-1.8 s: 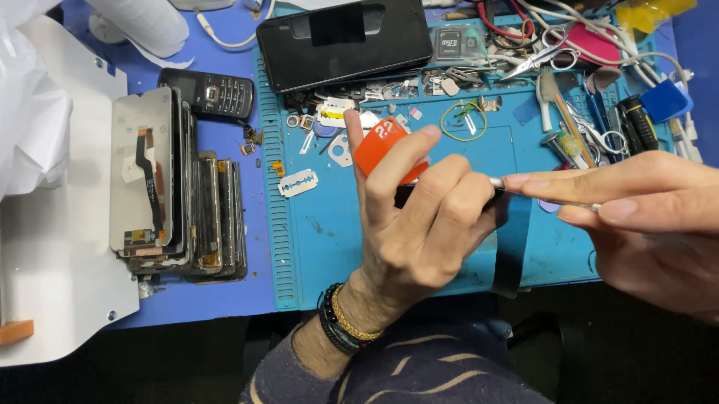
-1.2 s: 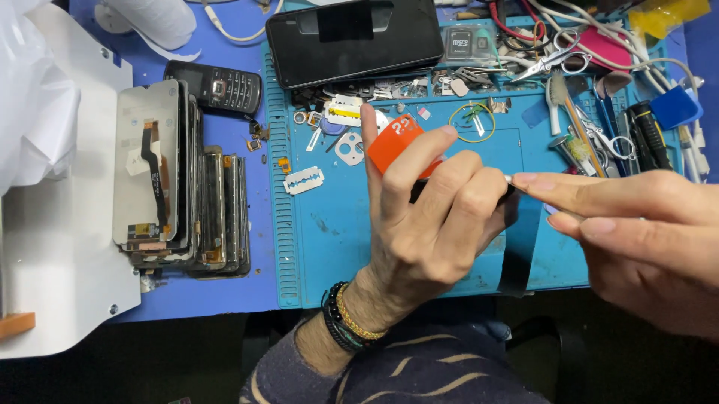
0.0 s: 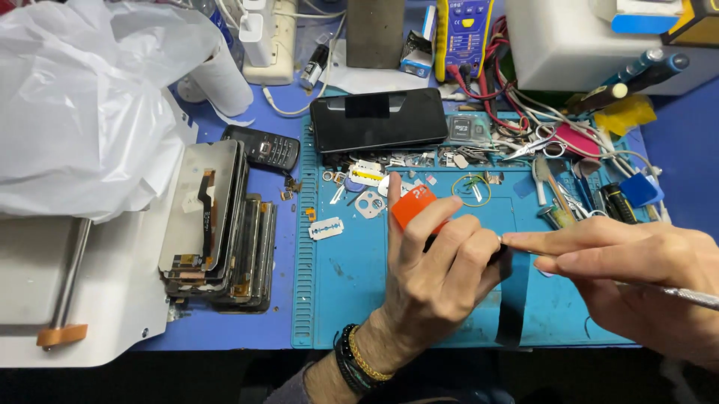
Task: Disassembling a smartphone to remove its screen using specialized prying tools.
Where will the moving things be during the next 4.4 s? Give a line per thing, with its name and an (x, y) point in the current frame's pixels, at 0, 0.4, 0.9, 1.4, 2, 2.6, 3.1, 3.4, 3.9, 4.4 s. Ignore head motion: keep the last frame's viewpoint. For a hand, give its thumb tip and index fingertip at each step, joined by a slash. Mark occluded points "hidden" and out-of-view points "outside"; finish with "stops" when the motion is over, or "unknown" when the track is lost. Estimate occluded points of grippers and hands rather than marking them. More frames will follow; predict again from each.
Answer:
silver smartphone with black screen: (463, 249) (465, 247) (462, 247) (457, 248) (435, 244) (440, 250) (464, 252) (463, 245) (468, 235) (478, 241)
orange plastic pry card: (416, 208) (418, 206) (415, 204) (411, 204) (416, 198) (428, 206) (472, 152) (613, 206) (608, 246) (588, 245)
thin metal pry tool: (618, 278) (612, 284) (563, 258) (565, 251) hidden hidden (546, 291) stops
dark flexible plastic strip: (512, 299) (514, 296) (513, 293) (513, 293) (513, 294) (517, 302) (524, 290) (524, 274) (520, 259) (524, 268)
left hand: (503, 244)/(490, 240) (508, 244)/(492, 237) (504, 243)/(491, 236) (501, 240)/(490, 236) (508, 235)/(490, 235) (516, 247)/(496, 245) (496, 243)/(491, 248) (504, 245)/(492, 241) (504, 236)/(497, 241) (504, 257)/(455, 206)
right hand: (570, 268)/(548, 265) (555, 270)/(544, 266) (558, 266)/(561, 244) (552, 260)/(565, 246) (593, 194)/(571, 198) (514, 187)/(483, 152) (497, 164)/(487, 156) (609, 212)/(584, 215) (596, 244)/(596, 240) (571, 242)/(563, 235)

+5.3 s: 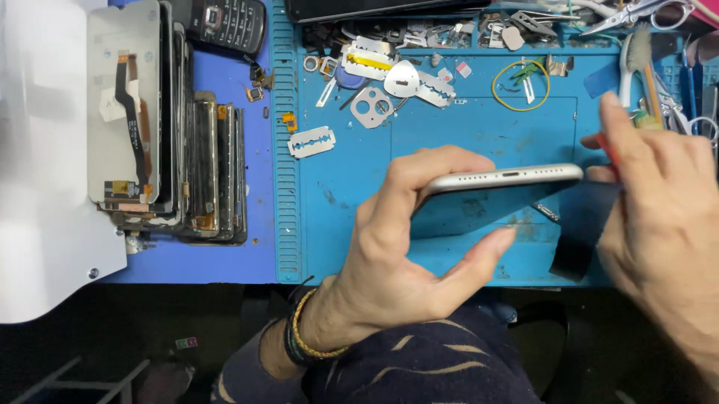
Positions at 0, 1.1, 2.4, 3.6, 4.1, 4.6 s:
silver smartphone with black screen: (494, 196) (500, 234) (496, 252) (494, 218) (480, 206) (514, 227)
orange plastic pry card: (608, 151) (598, 176) stops
dark flexible plastic strip: (584, 230) hidden hidden hidden (561, 235) (561, 235)
left hand: (506, 241)/(466, 164) (551, 224)/(538, 214) (553, 234)/(530, 227) (518, 197)/(510, 187) (474, 195)/(486, 139) (509, 290)/(521, 151)
right hand: (621, 177)/(606, 101) (569, 231)/(605, 215) (633, 255)/(633, 241) (581, 231)/(583, 206) unknown

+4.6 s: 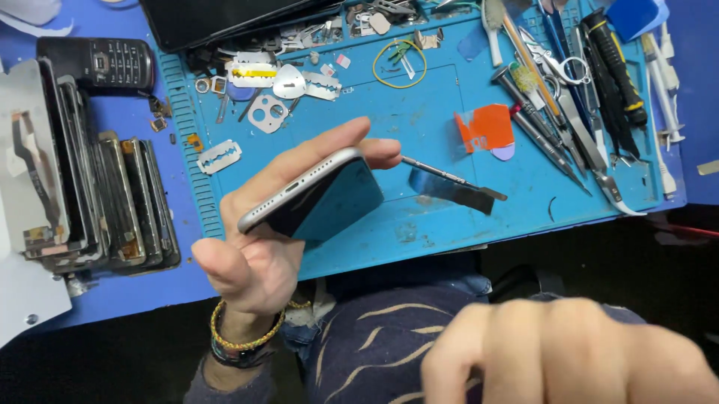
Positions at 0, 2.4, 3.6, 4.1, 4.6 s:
silver smartphone with black screen: (315, 199) (315, 218) (329, 172) (362, 215) (375, 218)
dark flexible plastic strip: (452, 192) (452, 192) (481, 173) (482, 154) (466, 157)
left hand: (204, 251)/(356, 129) (189, 239)/(386, 167) (254, 186)/(364, 148) (304, 153)/(404, 163) (313, 180)/(413, 198)
right hand: (712, 190)/(648, 202) (514, 203)/(515, 185) (478, 186)/(476, 176) (478, 148)/(470, 141) (451, 166)/(457, 151)

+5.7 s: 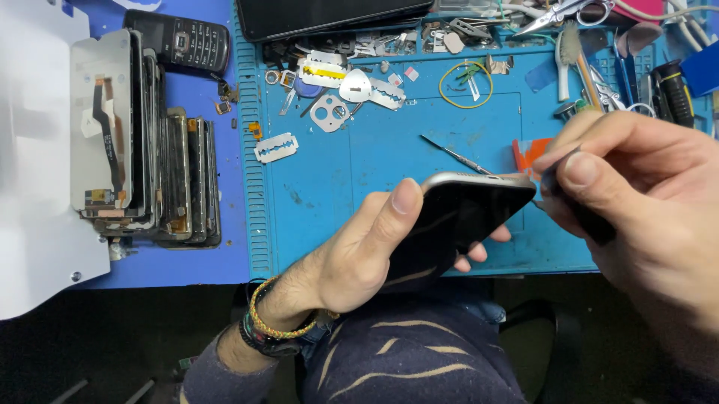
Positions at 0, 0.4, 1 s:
silver smartphone with black screen: (455, 224) (450, 222) (457, 248)
dark flexible plastic strip: (579, 202) (580, 204) (585, 277)
left hand: (398, 184)/(487, 204) (402, 181)/(486, 201) (422, 207)/(501, 223)
right hand: (568, 165)/(567, 181) (532, 177)/(546, 164) (525, 203)/(540, 189)

